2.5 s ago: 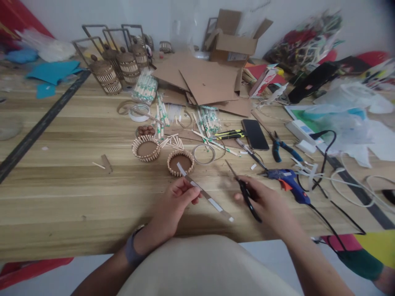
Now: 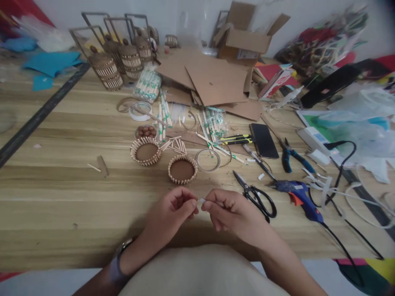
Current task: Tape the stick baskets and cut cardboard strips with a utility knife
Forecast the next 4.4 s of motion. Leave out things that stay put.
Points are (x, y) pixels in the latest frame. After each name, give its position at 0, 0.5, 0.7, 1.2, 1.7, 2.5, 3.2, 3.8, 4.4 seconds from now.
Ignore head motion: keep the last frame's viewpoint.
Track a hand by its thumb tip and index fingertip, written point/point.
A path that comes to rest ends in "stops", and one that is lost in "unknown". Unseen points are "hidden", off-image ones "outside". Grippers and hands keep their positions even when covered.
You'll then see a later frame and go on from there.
long cardboard strip with tape patches: (203, 203) (198, 205) (200, 205) (199, 204) (199, 204) (194, 199) (196, 207) (198, 210) (199, 211)
left hand: (197, 199)/(194, 203) (196, 204)/(193, 207) (197, 205)/(194, 208) (197, 205)/(194, 208) (197, 207)/(192, 210) (190, 200)/(188, 205) (191, 207)/(192, 211) (191, 208)/(194, 214) (193, 208)/(197, 211)
right hand: (201, 203)/(208, 218) (195, 204)/(201, 219) (197, 203)/(203, 218) (194, 203)/(202, 217) (193, 203)/(202, 217) (199, 197)/(196, 202) (197, 200)/(197, 206) (199, 202)/(198, 208) (201, 204)/(199, 212)

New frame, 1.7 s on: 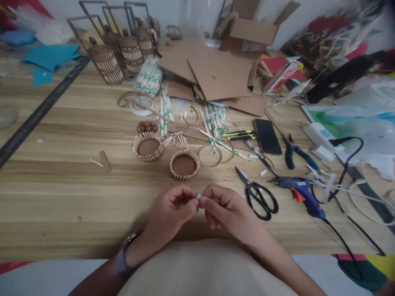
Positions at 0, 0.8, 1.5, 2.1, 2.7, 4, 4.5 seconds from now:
long cardboard strip with tape patches: (201, 199) (196, 194) (197, 201) (199, 205) (200, 206) (193, 191) (204, 176)
left hand: (198, 202)/(194, 205) (191, 195)/(190, 199) (192, 202)/(194, 206) (192, 202)/(195, 209) (195, 203)/(198, 206) (176, 189)/(172, 184) (166, 184)/(174, 182)
right hand: (195, 198)/(204, 212) (201, 192)/(197, 197) (199, 195)/(199, 201) (201, 197)/(199, 203) (202, 198)/(201, 207) (205, 192)/(205, 201) (214, 183)/(215, 191)

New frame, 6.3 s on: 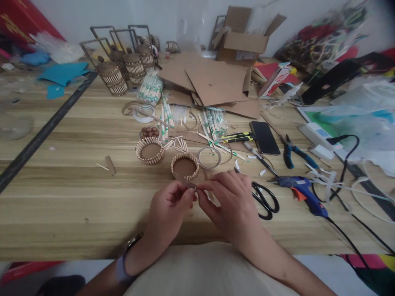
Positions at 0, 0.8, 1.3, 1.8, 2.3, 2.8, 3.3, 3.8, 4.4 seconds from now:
left hand: (192, 189)/(191, 200) (194, 195)/(196, 205) (193, 196)/(193, 206) (177, 183)/(178, 188) (178, 187)/(176, 190) (196, 195)/(193, 197) (189, 189)/(190, 198) (192, 187)/(191, 198) (194, 191)/(197, 201)
right hand: (201, 185)/(198, 192) (205, 191)/(203, 197) (204, 194)/(201, 200) (254, 166)/(253, 172) (210, 186)/(206, 186) (199, 189)/(200, 200) (200, 188)/(204, 196) (227, 184)/(231, 192) (204, 189)/(202, 195)

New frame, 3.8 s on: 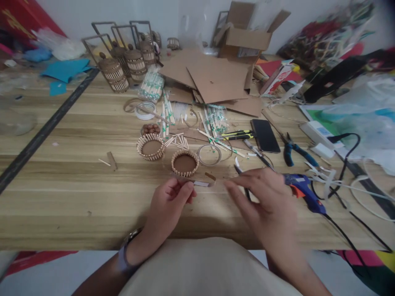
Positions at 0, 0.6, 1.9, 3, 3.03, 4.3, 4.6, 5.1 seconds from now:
long cardboard strip with tape patches: (188, 182) (191, 184) (193, 188) (193, 190) (193, 190) (193, 185) (189, 181) (189, 184)
left hand: (192, 182)/(192, 193) (194, 186)/(197, 196) (196, 191)/(200, 199) (195, 193)/(200, 201) (195, 193)/(200, 201) (197, 190)/(202, 192) (186, 180)/(188, 182) (186, 181)/(185, 183)
right hand: (227, 180)/(230, 188) (204, 184)/(202, 190) (208, 187)/(205, 194) (207, 190)/(202, 193) (207, 190)/(202, 193) (218, 184)/(216, 193) (266, 166)/(269, 178) (205, 190)/(200, 192)

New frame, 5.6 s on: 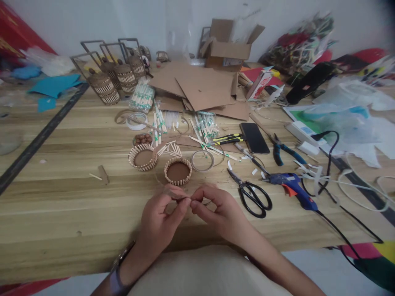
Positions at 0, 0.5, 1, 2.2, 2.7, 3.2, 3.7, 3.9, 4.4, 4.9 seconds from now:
left hand: (185, 197)/(189, 201) (180, 192)/(184, 195) (179, 192)/(182, 198) (184, 195)/(191, 202) (185, 197)/(190, 203) (186, 198)/(192, 204) (168, 187)/(177, 192) (168, 186)/(176, 191) (183, 202)/(182, 184) (175, 196)/(179, 201)
right hand: (191, 200)/(194, 210) (198, 199)/(200, 209) (196, 191)/(191, 194) (195, 192)/(194, 198) (197, 190)/(195, 198) (199, 191)/(197, 200) (274, 166)/(268, 167) (237, 169)/(232, 166) (190, 196)/(192, 207) (195, 197)/(197, 208)

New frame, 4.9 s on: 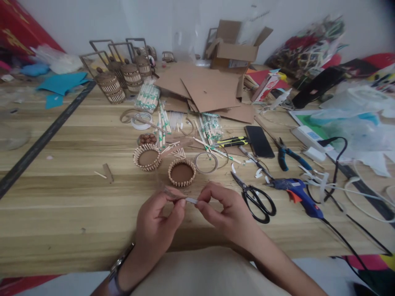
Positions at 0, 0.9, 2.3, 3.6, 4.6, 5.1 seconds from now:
long cardboard strip with tape patches: (180, 195) (177, 192) (164, 200) hidden hidden hidden
round stick basket: (182, 173) (182, 173) (182, 173) (182, 173) (179, 208) (199, 221)
left hand: (179, 199)/(184, 203) (181, 197)/(185, 205) (176, 206)/(183, 208) (197, 198)/(199, 201) (162, 196)/(162, 194) (184, 216)/(188, 212)
right hand: (199, 200)/(202, 212) (194, 191)/(191, 197) (233, 178)/(230, 184) (266, 230)/(257, 242) (210, 219)/(211, 218) (228, 228)/(231, 228)

